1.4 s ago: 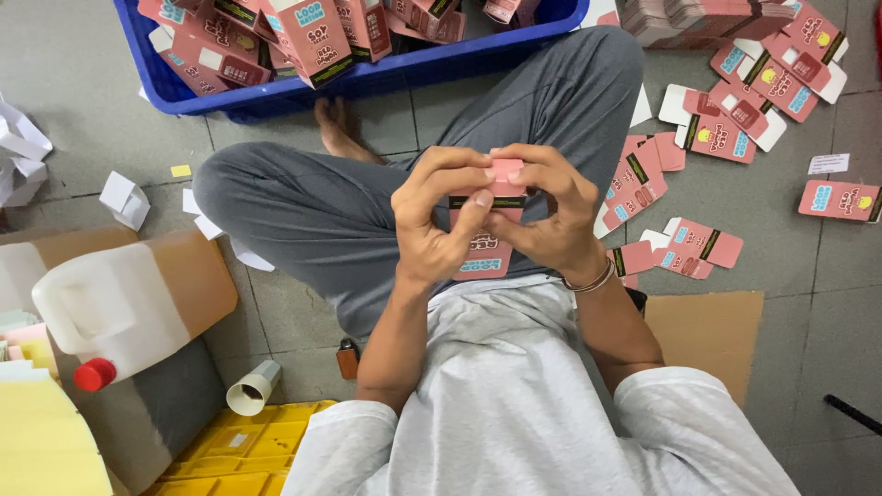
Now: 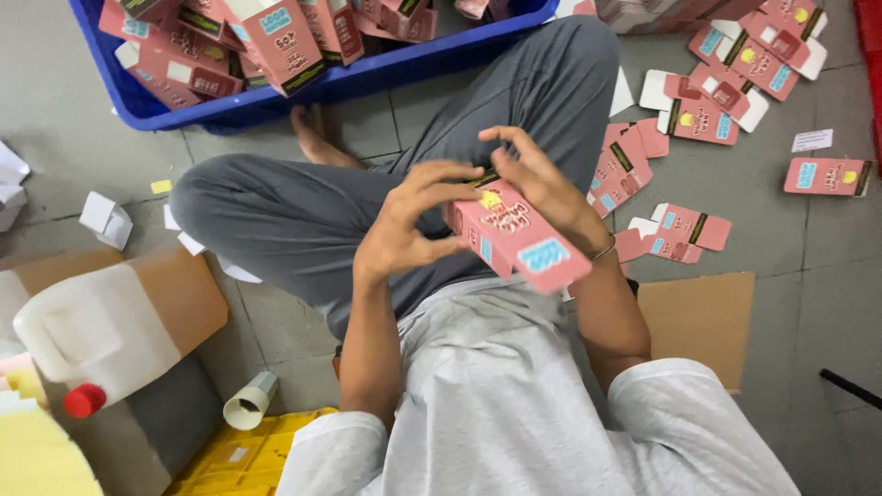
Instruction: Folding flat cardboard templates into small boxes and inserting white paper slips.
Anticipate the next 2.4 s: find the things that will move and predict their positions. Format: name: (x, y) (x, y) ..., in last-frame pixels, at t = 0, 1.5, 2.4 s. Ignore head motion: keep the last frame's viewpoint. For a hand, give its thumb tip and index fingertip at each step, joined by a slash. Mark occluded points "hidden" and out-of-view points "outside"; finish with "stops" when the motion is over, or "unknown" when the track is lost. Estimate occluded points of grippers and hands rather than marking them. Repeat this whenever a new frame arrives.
pink cardboard box: (515, 234) (546, 143) (537, 155)
white paper slip: hidden (538, 181) (489, 195)
left hand: (475, 253)/(478, 189) (511, 181)/(506, 142) (466, 263)/(454, 175)
right hand: (512, 155)/(488, 132) (552, 178)/(558, 151) (513, 181)/(552, 133)

